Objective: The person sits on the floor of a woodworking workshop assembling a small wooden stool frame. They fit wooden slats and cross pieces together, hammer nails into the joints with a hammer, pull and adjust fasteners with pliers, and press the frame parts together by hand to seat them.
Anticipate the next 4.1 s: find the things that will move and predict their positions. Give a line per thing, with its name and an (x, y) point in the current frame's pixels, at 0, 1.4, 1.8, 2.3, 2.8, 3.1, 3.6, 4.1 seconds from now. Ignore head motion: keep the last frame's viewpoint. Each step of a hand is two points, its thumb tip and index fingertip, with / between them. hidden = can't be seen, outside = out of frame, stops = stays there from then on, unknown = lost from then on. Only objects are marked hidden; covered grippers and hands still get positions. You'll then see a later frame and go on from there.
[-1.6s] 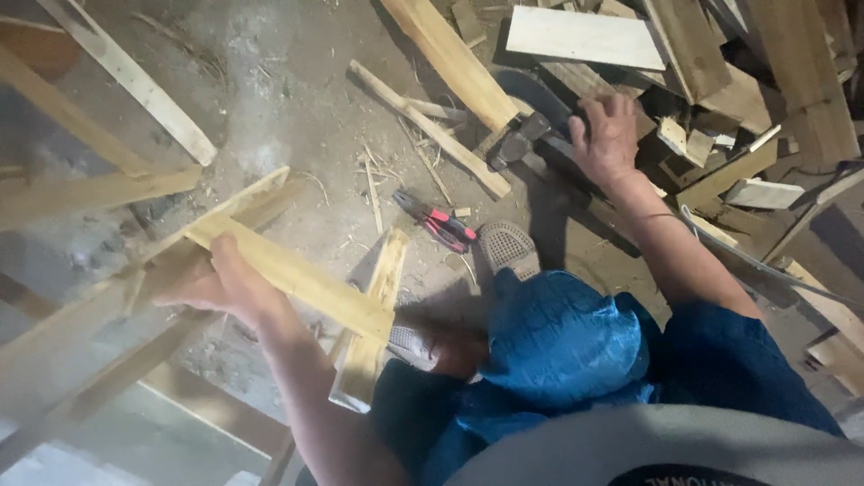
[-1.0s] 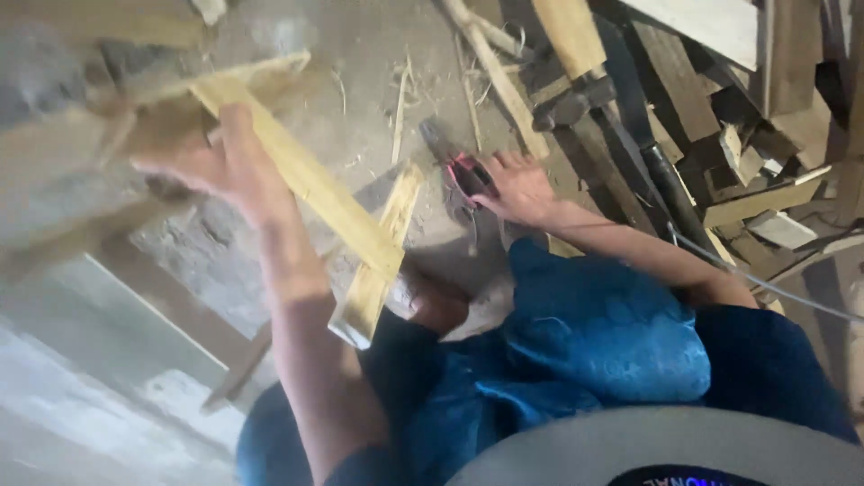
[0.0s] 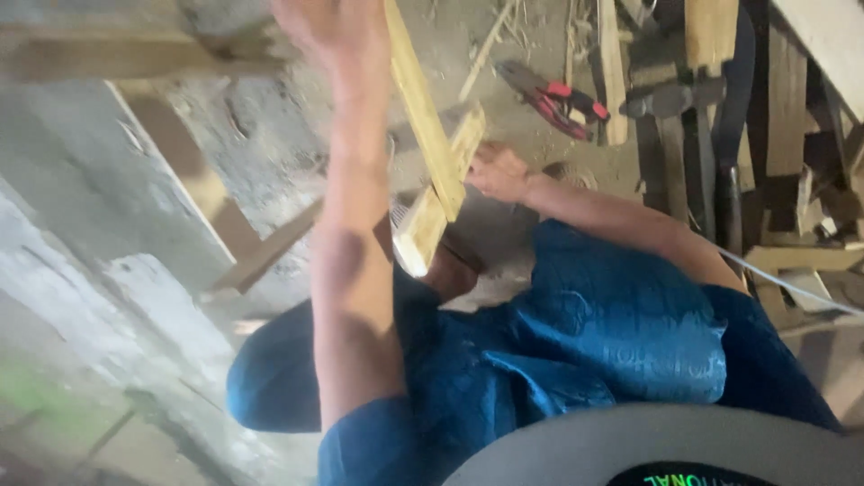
wooden stool frame: hidden (392, 84) (394, 82) (396, 87) (399, 79) (402, 74) (417, 102) (409, 111)
right hand: (470, 172)/(472, 173) outside outside outside outside outside outside outside

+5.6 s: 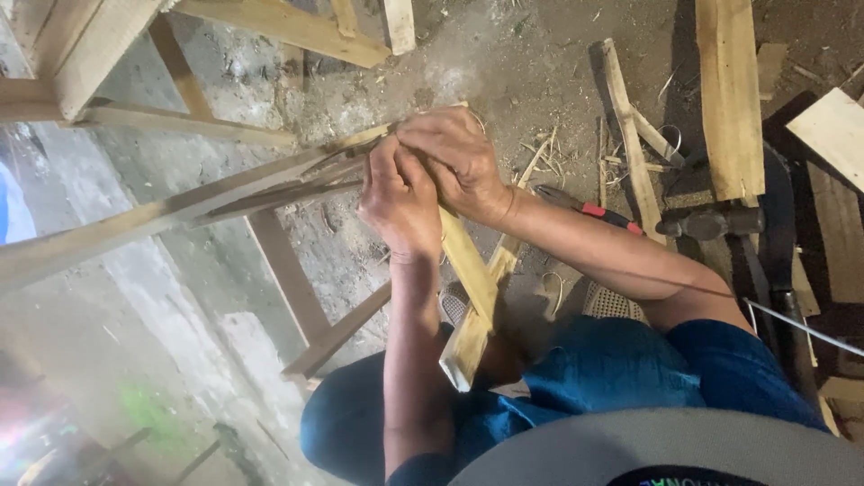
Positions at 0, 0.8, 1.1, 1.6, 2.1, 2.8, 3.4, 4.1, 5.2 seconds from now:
wooden stool frame: (454, 236) (437, 197) (442, 194) (449, 192) (446, 209) stops
wooden-handled hammer: (715, 251) (715, 251) (715, 251) (727, 250) (723, 224) (498, 154) (509, 153) (478, 157) (479, 160)
wide yellowish wooden plank: (729, 94) (760, 93) (755, 88) stops
left hand: (398, 148)/(403, 141) (393, 142)/(403, 145) (393, 132)/(410, 164) (403, 136)/(404, 134) (399, 140)/(400, 127) (397, 140)/(402, 133) (395, 140)/(400, 130) stops
right hand: (418, 147)/(398, 135) (702, 177)/(718, 161) (671, 272)/(685, 252) (700, 292)/(727, 282) (720, 269)/(733, 242) (499, 183)/(492, 188) (506, 185)/(493, 175) (485, 192)/(480, 197) (482, 196)/(480, 194)

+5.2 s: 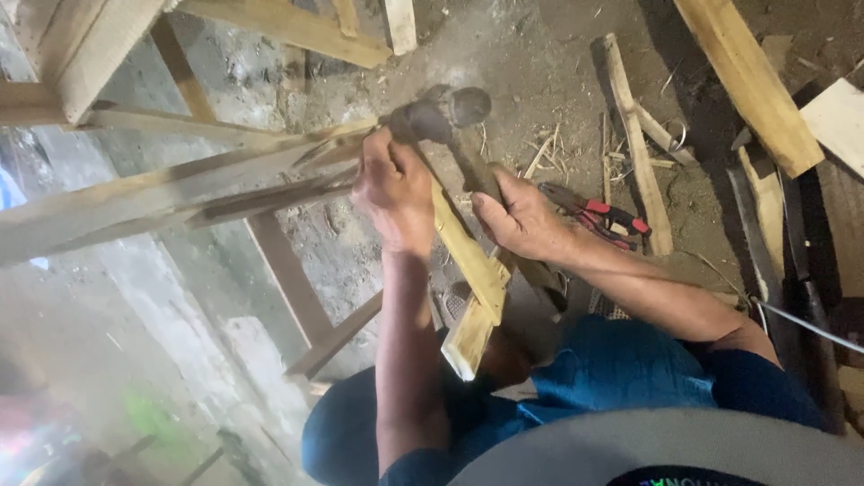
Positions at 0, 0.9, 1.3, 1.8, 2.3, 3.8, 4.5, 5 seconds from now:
wooden-handled hammer: (471, 162) (478, 151) (454, 137) (452, 137) (452, 137) (454, 140) (467, 144) (476, 165)
left hand: (388, 143)/(393, 134) (391, 141)/(391, 129) (391, 143)/(390, 131) (382, 150)/(382, 127) (380, 143)/(334, 150) (405, 141)/(277, 175) (364, 149)/(341, 152) (367, 146)/(301, 149)
right hand: (478, 199)/(476, 198) (482, 178)/(483, 192) (458, 155)/(461, 170) (457, 158)/(461, 171) (459, 159)/(462, 169) (460, 163)/(460, 168) (470, 166)/(470, 180) (478, 193)/(477, 193)

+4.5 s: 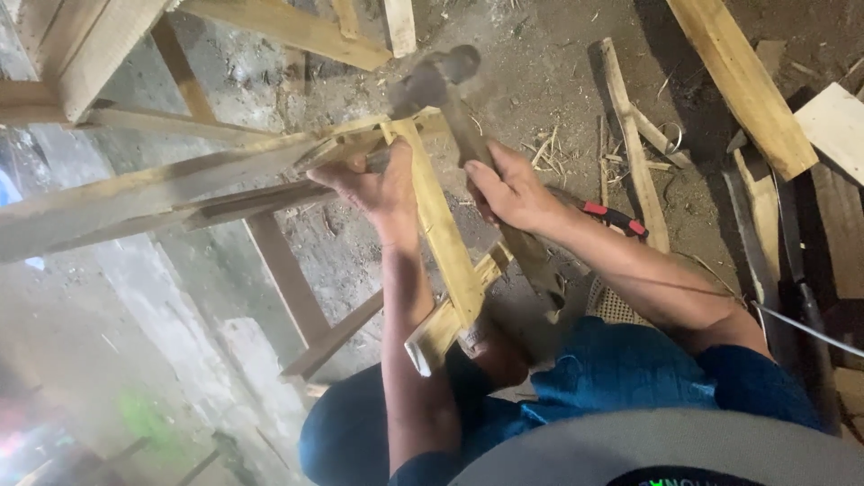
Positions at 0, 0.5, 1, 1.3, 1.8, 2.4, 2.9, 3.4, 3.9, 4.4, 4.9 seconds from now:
wooden-handled hammer: (468, 139) (478, 160) (472, 155) (486, 161) (490, 164) (475, 157) (475, 155) (477, 163) (476, 157) (474, 160) (486, 160)
left hand: (365, 142)/(341, 145) (368, 138)/(300, 141) (356, 140)/(376, 154) (369, 132)/(307, 144) (382, 147)/(324, 135) (403, 129)/(358, 124) (353, 149)/(329, 117) (351, 146)/(350, 132) (377, 144)/(329, 126) (395, 137)/(321, 118) (393, 132)/(322, 127)
right hand: (471, 161)/(472, 175) (479, 189)/(478, 189) (475, 184)/(474, 174) (484, 189)/(481, 184) (487, 192)/(484, 178) (478, 187)/(477, 184) (482, 181)/(478, 174) (483, 188)/(479, 176) (477, 187)/(477, 171) (476, 182)/(474, 169) (489, 188)/(488, 173)

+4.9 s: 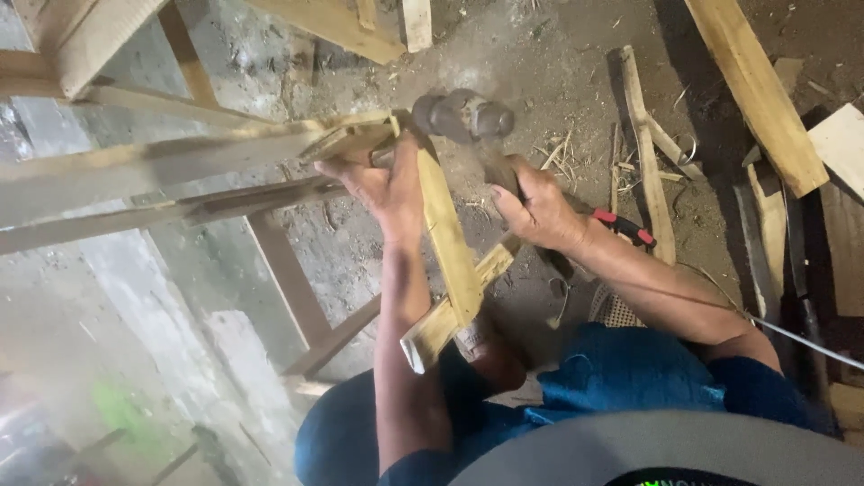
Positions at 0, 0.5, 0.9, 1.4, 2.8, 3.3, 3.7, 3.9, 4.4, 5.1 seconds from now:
left hand: (407, 130)/(336, 121) (404, 126)/(312, 137) (408, 139)/(337, 125) (414, 136)/(342, 112) (397, 120)/(376, 119) (409, 134)/(357, 116) (297, 141)/(343, 122) (399, 133)/(353, 121) (408, 137)/(346, 116) (395, 127)/(343, 110)
right hand: (497, 190)/(496, 176) (495, 188)/(493, 176) (498, 197)/(498, 175) (495, 200)/(495, 185) (483, 190)/(492, 172) (487, 182)/(490, 160) (482, 184)/(485, 163) (492, 178)/(505, 169) (485, 183)/(483, 184) (492, 188)/(489, 189)

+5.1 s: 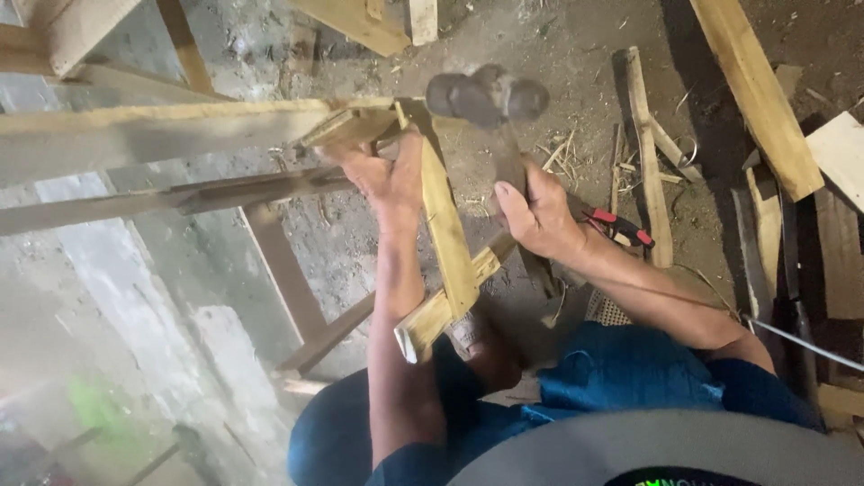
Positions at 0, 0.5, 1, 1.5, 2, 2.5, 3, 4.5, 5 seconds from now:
wooden-handled hammer: (506, 154) (502, 160) (500, 161) (500, 155) (493, 167) (487, 155) (496, 176) (496, 165) (508, 166)
left hand: (402, 120)/(348, 100) (416, 125)/(358, 109) (417, 124)/(351, 108) (409, 126)/(368, 106) (403, 127)/(368, 100) (418, 136)/(350, 111) (408, 149)/(336, 127) (413, 150)/(350, 118) (412, 153)/(318, 136)
right hand: (497, 184)/(494, 185) (497, 192)/(498, 185) (491, 188)/(492, 177) (488, 183)/(488, 182) (493, 194)/(498, 180) (490, 183)/(499, 160) (502, 202)/(507, 174) (495, 192)/(499, 167) (498, 190)/(500, 177)

